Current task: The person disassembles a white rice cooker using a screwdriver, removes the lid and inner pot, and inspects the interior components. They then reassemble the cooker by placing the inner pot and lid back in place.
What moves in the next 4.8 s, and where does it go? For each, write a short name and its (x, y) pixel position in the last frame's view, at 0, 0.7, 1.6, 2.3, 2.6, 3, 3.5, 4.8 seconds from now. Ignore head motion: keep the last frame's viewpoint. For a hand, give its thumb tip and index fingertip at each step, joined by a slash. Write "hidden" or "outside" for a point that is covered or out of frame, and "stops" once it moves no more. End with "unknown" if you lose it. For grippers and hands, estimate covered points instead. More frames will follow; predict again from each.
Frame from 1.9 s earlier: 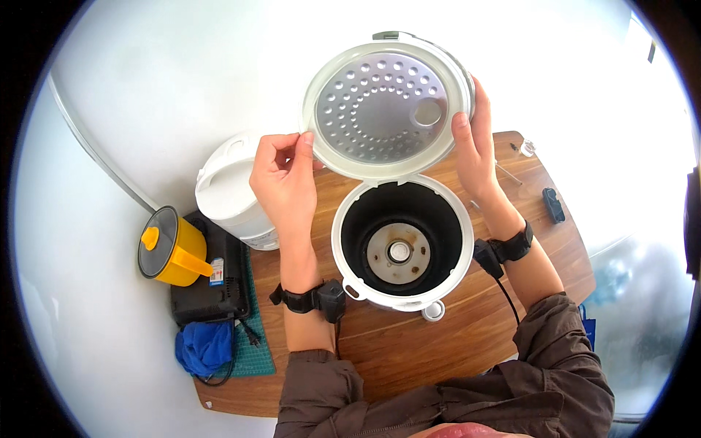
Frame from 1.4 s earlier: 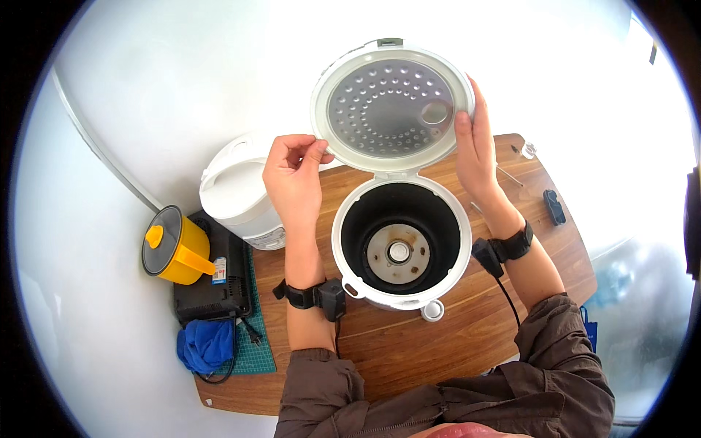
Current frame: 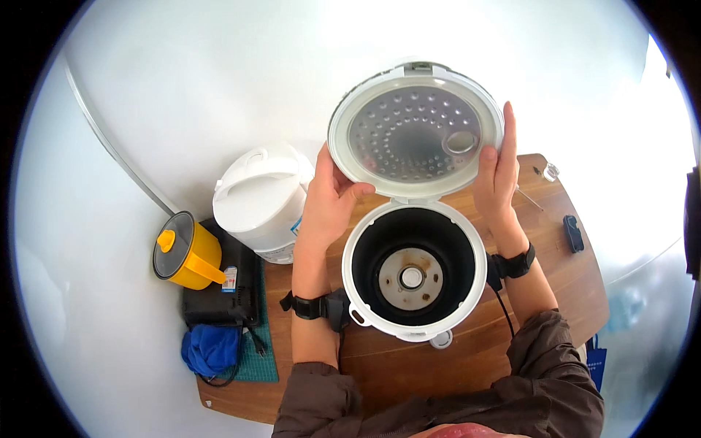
left hand: (376, 185)/(346, 137) (354, 167)/(343, 149) (350, 173)/(322, 122) (340, 165)/(324, 126) (339, 165)/(322, 126) (338, 165)/(322, 127) (343, 167)/(326, 133) (349, 171)/(336, 145)
right hand: (486, 143)/(503, 106) (471, 146)/(500, 144) (483, 141)/(496, 137) (483, 142)/(496, 139) (486, 137)/(497, 127) (488, 134)/(483, 116) (496, 134)/(483, 117) (457, 113)/(455, 81)

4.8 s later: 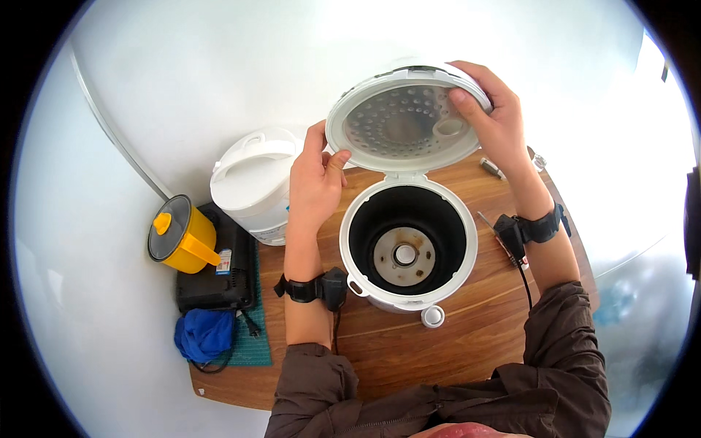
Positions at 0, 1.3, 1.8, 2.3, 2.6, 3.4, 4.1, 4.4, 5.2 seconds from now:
white rice cooker lid: (407, 117) (400, 125) (390, 130) (391, 142) (389, 146) (391, 154) (403, 145) (403, 144) (400, 118)
left hand: (346, 151)/(334, 126) (345, 158)/(337, 131) (352, 148)/(339, 108) (351, 147)/(359, 125) (354, 150)/(363, 126) (379, 162)/(372, 135) (347, 155)/(356, 118) (346, 149)/(352, 118) (323, 133)/(336, 119)
right hand: (446, 95)/(445, 68) (385, 110)/(401, 83) (386, 118)/(398, 92) (390, 144)/(404, 114) (392, 148)/(403, 120) (393, 162)/(404, 136) (445, 146)/(425, 105) (454, 151)/(432, 97) (487, 103)/(462, 82)

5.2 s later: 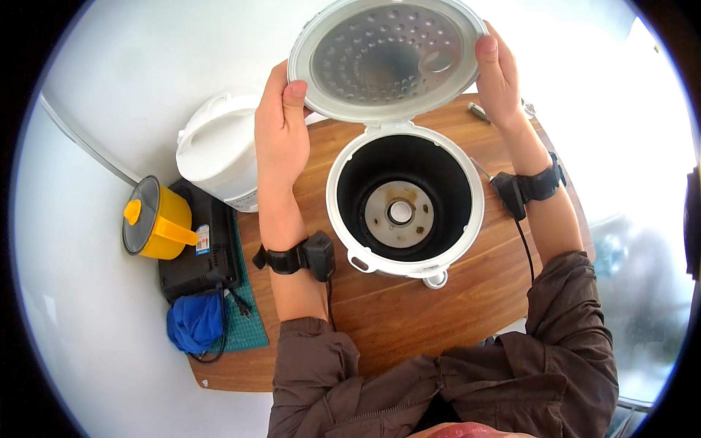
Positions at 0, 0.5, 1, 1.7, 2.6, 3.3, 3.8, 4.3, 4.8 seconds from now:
white rice cooker lid: (387, 55) (388, 56) (389, 55) (378, 74) (396, 82) (407, 187) (406, 188) (392, 105) (387, 75)
left hand: (295, 76)/(310, 62) (333, 91)/(318, 68) (328, 86)/(318, 70) (317, 88)/(317, 71) (311, 89)/(302, 61) (331, 199)/(345, 157) (333, 198)/(346, 155) (314, 108)/(291, 87) (314, 90)/(305, 86)
right hand: (489, 40)/(455, 20) (490, 41)/(459, 30) (462, 68)/(449, 42) (445, 89)/(442, 52) (441, 276)/(451, 240) (430, 285)/(437, 258) stops

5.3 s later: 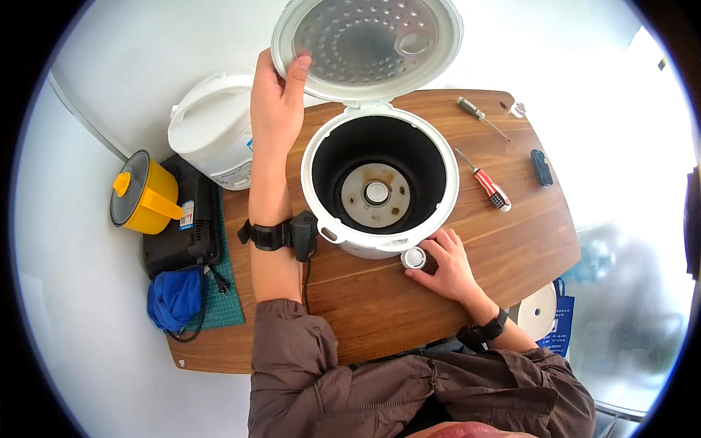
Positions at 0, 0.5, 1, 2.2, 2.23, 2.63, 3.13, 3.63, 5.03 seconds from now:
white rice cooker lid: (367, 39) (363, 39) (362, 35) (381, 166) stops
white rice cooker body: (379, 181) (379, 181) (379, 181) (379, 181) (379, 181) (379, 181) (379, 181) (379, 181) (379, 200)
small round white steam valve cap: (413, 257) (413, 257) (413, 257) (414, 257) (414, 257) (470, 215) (331, 148) stops
left hand: (306, 54)/(301, 53) (318, 67)/(304, 51) (316, 68)/(305, 53) (286, 175)/(307, 123) (286, 175)/(307, 124) (298, 169)/(306, 130) (296, 195)/(303, 136) (298, 199)/(306, 144) (306, 189)/(315, 145)
right hand: (411, 271)/(419, 246) (411, 272)/(420, 246) (410, 271)/(419, 245) (413, 266)/(419, 244) (414, 265)/(420, 244) (466, 224)/(469, 198) (342, 150)/(329, 118) (346, 149)/(341, 122) (463, 141)/(441, 116)

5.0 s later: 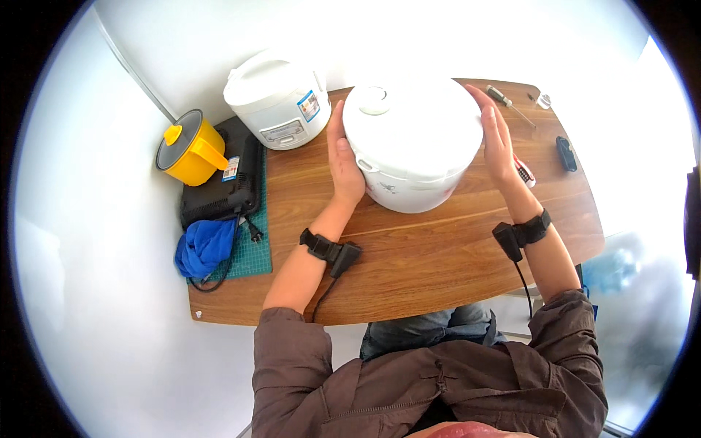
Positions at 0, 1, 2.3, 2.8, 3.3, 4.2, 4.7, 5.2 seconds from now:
white rice cooker lid: (413, 124) (405, 124) (402, 85) stops
white rice cooker body: (412, 157) (416, 148) (409, 124) stops
small round white steam valve cap: (372, 100) (358, 102) (375, 65) stops
red and white handled screwdriver: (521, 170) (521, 170) (521, 170) (521, 170) (521, 170) (483, 144) (481, 143) (475, 141)
left hand: (350, 132)/(359, 103) (359, 94)/(358, 84) (404, 167)/(354, 128) (385, 160)/(364, 136) (394, 163)/(363, 135) (395, 167)/(360, 137) (403, 169)/(364, 133) (398, 161)/(353, 132)
right hand: (485, 106)/(467, 89) (466, 143)/(449, 129) (448, 148)/(451, 127) (449, 153)/(452, 127) (492, 148)/(499, 130) (482, 139)/(475, 138) (475, 147)/(473, 139) (469, 149)/(467, 137)

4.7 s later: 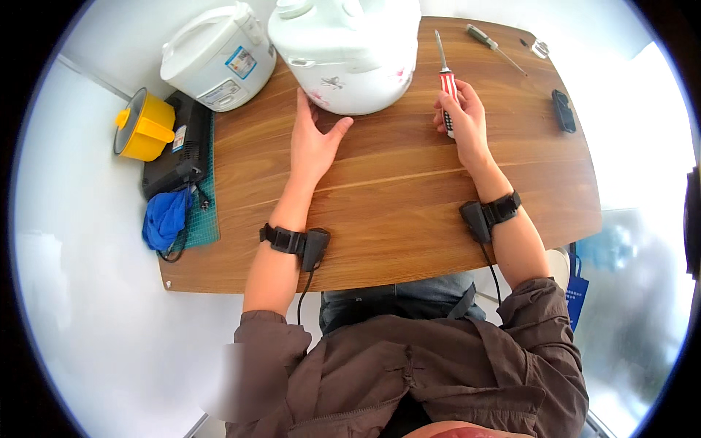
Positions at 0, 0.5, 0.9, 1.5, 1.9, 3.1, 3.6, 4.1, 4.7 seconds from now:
white rice cooker lid: (344, 24) (344, 24) (344, 24) (343, 19) (349, 7) (344, 24) (344, 24) (345, 27) outside
small round white steam valve cap: (294, 7) (294, 7) (294, 7) (283, 7) hidden (243, 6) (258, 137) (261, 148) (266, 172)
left hand: (352, 119)/(307, 83) (341, 111)/(287, 84) (361, 51)/(330, 16) (333, 9)/outside outside (254, 9)/outside (268, 126)/(249, 101) (367, 80)/(337, 5) outside

